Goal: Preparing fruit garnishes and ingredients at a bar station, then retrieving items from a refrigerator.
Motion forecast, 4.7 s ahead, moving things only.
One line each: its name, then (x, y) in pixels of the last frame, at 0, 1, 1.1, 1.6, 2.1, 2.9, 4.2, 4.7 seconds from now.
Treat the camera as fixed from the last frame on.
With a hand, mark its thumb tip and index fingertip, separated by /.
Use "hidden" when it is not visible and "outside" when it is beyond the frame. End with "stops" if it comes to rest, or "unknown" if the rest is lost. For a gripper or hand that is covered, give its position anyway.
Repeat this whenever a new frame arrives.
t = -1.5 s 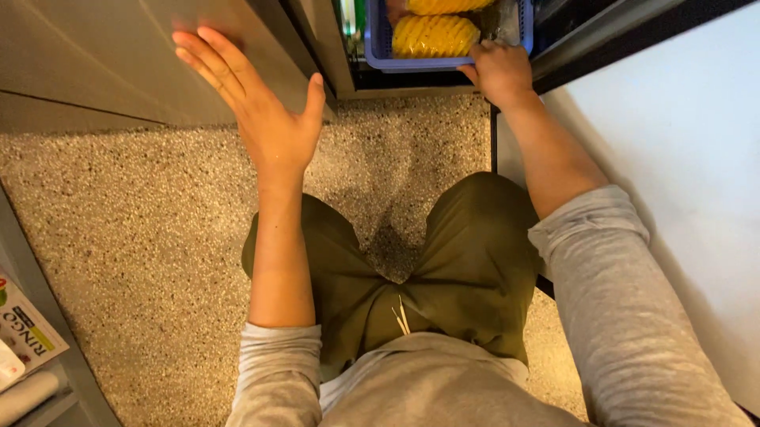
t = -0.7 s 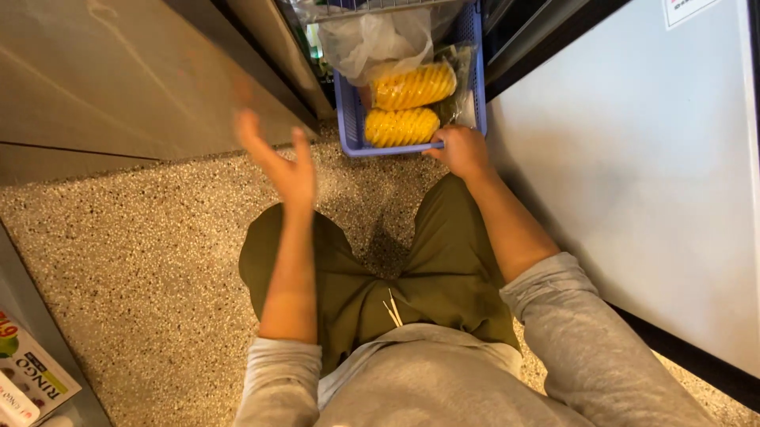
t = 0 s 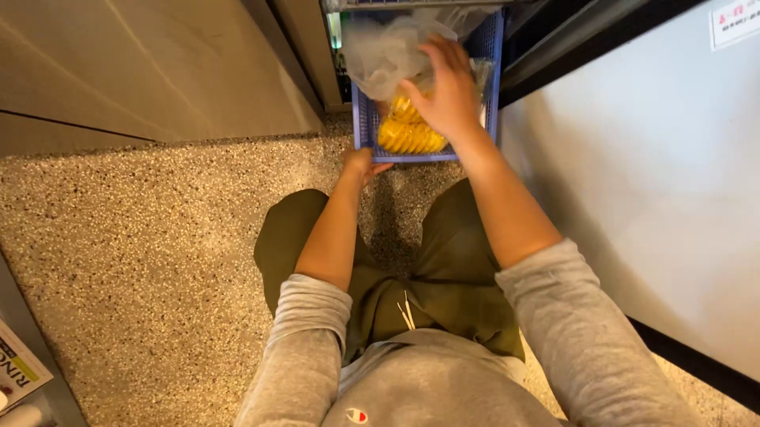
blue plastic basket: (425, 90) (415, 86) (416, 84) (411, 91) (415, 94) (414, 90) (362, 130) (360, 116)
clear tub with red latch: hidden hidden outside outside outside outside (428, 61) (423, 23)
crumpled white plastic bag: hidden hidden hidden outside outside outside outside (473, 16)
left hand: (373, 149)/(375, 139) (362, 135)/(373, 135) (361, 135)/(373, 135) (361, 131)/(366, 125) (368, 124)/(374, 120) (366, 120)/(372, 116) (344, 112)/(375, 114) (340, 104)/(370, 107)

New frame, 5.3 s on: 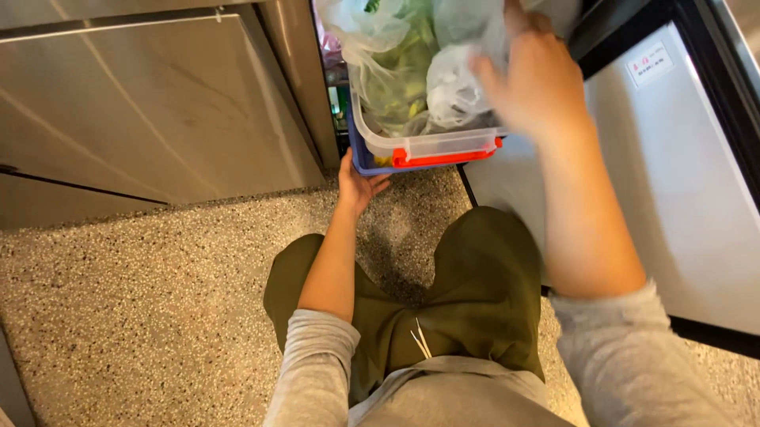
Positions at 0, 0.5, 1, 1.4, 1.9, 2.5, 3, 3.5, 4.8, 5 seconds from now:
blue plastic basket: (365, 160) (360, 154) (357, 148) (363, 132) (385, 99) (373, 100) (385, 112) (381, 111) hidden hidden
wrapped whole peeled pineapple: (442, 130) (442, 130) (442, 130) (442, 130) (442, 130) (442, 130) (380, 114) (403, 114) (288, 346) (207, 395)
clear tub with red latch: (432, 83) (432, 83) (432, 83) (404, 33) hidden hidden hidden hidden hidden hidden
crumpled white plastic bag: (469, 71) (502, 20) (415, 28) (415, 28) hidden hidden hidden hidden hidden hidden
left hand: (347, 147)/(372, 148) (345, 145)/(369, 146) (341, 148)/(368, 147) (340, 141)/(350, 139) (332, 143)/(355, 139) (339, 152)/(334, 146) (344, 158)/(341, 153) (351, 172)/(354, 163) (300, 289)/(343, 254) (218, 319)/(273, 287)
right hand: (482, 46)/(506, 10) (405, 46)/(422, 36) (401, 149)/(414, 102) (387, 120)/(402, 72) (401, 108)/(402, 106) (390, 122)/(409, 70) (403, 139)/(407, 78) (420, 145)/(430, 115) (360, 330)/(352, 287) (363, 341)/(363, 292)

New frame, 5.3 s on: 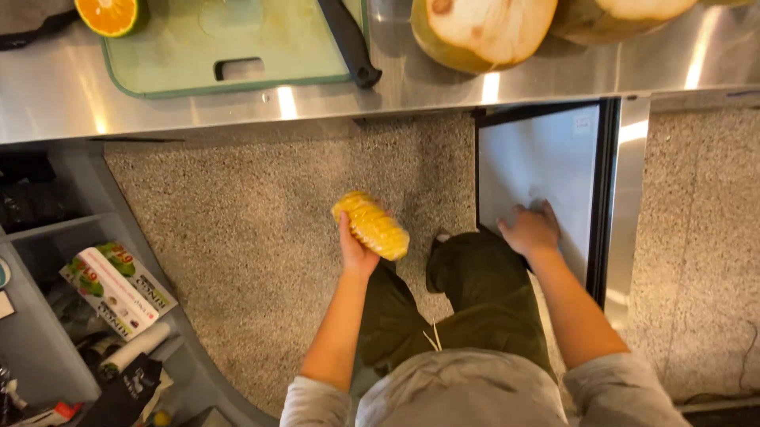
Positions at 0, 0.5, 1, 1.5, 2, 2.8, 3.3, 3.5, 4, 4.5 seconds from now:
wrapped whole peeled pineapple: (372, 225) (380, 194) (382, 187) (378, 189) (378, 189) (376, 188) (377, 189) (377, 186) (387, 183) (406, 142)
small wrapped pineapple piece: hidden hidden (412, 135) (412, 135) (412, 135) (422, 125) (420, 125) (431, 141) (457, 155) (460, 156)
clear packet with dark contents: (515, 45) (515, 45) (515, 45) (437, 112) (421, 103) stops
left hand: (342, 213)/(367, 201) (386, 180)/(385, 173) (401, 181)/(397, 162) (397, 174)/(397, 161) (397, 175)/(398, 162) (398, 172)/(398, 159) (393, 171)/(397, 162) (387, 164)/(397, 160) (387, 156)/(399, 154) (406, 134)/(403, 129)
right hand: (497, 223)/(513, 209) (430, 152)/(440, 125) (420, 156)/(422, 151) (436, 136)/(446, 103) (427, 96)/(439, 82) (440, 134)/(431, 104) (432, 141)/(431, 105) (439, 144)/(448, 116) (480, 149)/(468, 137) (486, 158)/(467, 141)

